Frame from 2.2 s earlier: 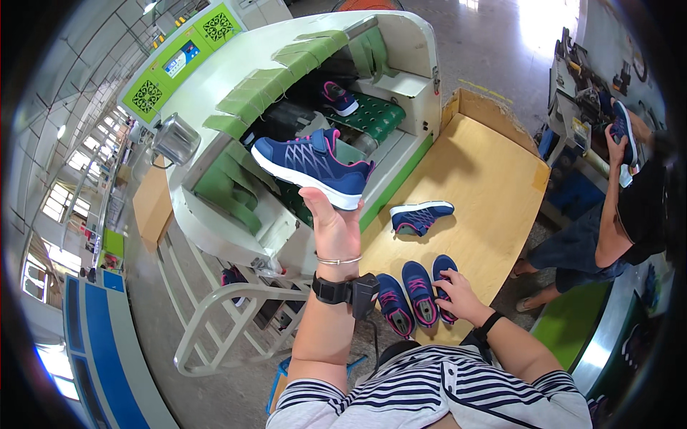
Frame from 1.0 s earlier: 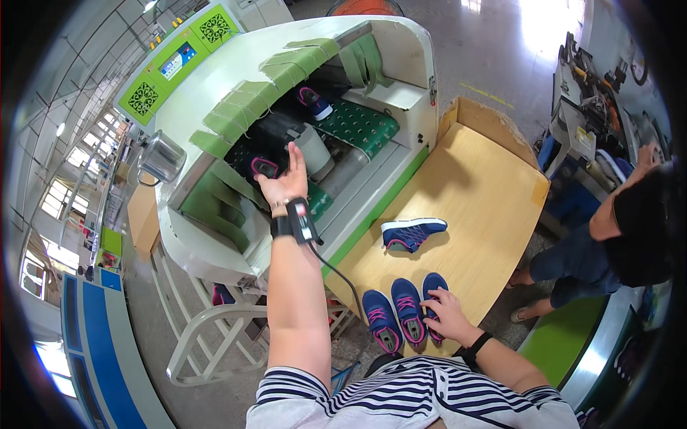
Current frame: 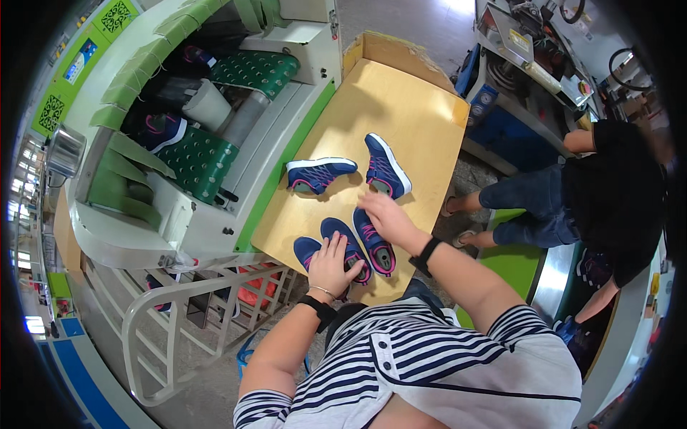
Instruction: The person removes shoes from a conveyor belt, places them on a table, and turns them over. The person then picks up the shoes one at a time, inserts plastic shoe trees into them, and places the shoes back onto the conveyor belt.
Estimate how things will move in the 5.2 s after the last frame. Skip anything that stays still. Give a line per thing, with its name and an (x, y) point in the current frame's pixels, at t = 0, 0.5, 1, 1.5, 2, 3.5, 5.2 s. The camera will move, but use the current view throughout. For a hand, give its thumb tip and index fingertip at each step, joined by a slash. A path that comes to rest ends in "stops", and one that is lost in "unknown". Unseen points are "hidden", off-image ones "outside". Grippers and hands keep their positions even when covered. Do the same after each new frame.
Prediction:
navy and pink sneaker: (385, 168) (413, 179) (313, 181) (206, 159) (152, 129) stops
navy and pink sneaker: (375, 241) (375, 241) (375, 241) (371, 188) (237, 70) (196, 60) (196, 60)
navy and pink sneaker: hidden hidden hidden hidden hidden (346, 138) (398, 222)
left hand: (361, 264)/(342, 237) (361, 259)/(343, 235) (279, 181)/(327, 168) (194, 178)/(226, 154) (367, 263)/(351, 235) (358, 252)/(348, 240) (358, 249)/(348, 239)
right hand: (366, 217)/(364, 203) (414, 183)/(420, 175) (381, 243)/(392, 209) (391, 193)/(399, 167) (266, 99)/(275, 57) (319, 190)/(311, 162) (399, 243)/(403, 218)

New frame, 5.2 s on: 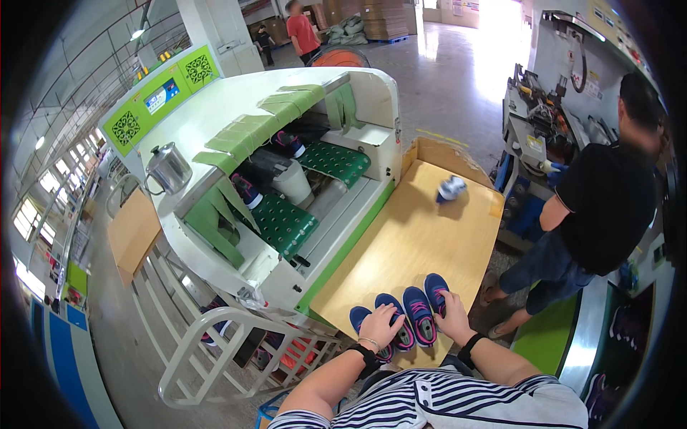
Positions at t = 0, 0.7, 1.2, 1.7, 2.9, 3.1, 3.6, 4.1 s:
navy and pink sneaker: (439, 297) (440, 300) (444, 306) (444, 306) (419, 236) (347, 146) (330, 145) (330, 145)
navy and pink sneaker: (450, 190) (450, 190) (415, 193) (399, 230) (288, 201) stops
navy and pink sneaker: hidden hidden hidden hidden hidden hidden (381, 219) (408, 209)
left hand: (403, 318)/(394, 310) (400, 319)/(392, 310) (403, 323)/(396, 312) (377, 300)/(390, 300) (333, 263)/(345, 257) (409, 330)/(400, 307) (408, 330)/(399, 313) (410, 328)/(402, 314)
right hand: (439, 316)/(443, 294) (435, 302)/(442, 287) (423, 213)/(437, 197) (416, 258)/(412, 257) (430, 251)/(440, 230) (362, 168)/(370, 142) (355, 264)/(354, 235) (407, 225)/(428, 209)

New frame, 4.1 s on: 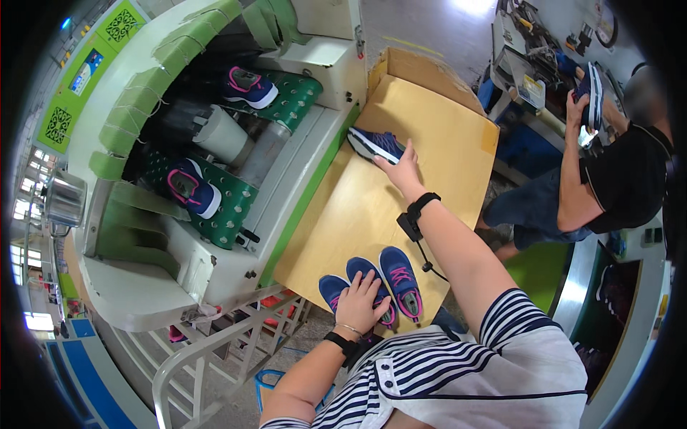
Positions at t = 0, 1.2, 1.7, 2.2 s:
navy and pink sneaker: (378, 147) (428, 271) stops
left hand: (388, 299)/(378, 281) (370, 286)/(363, 269) (369, 281)/(358, 266) (374, 274)/(366, 261)
right hand: (377, 166)/(404, 143) (430, 302)/(442, 279) (441, 381)/(441, 381) (435, 398)/(434, 397)

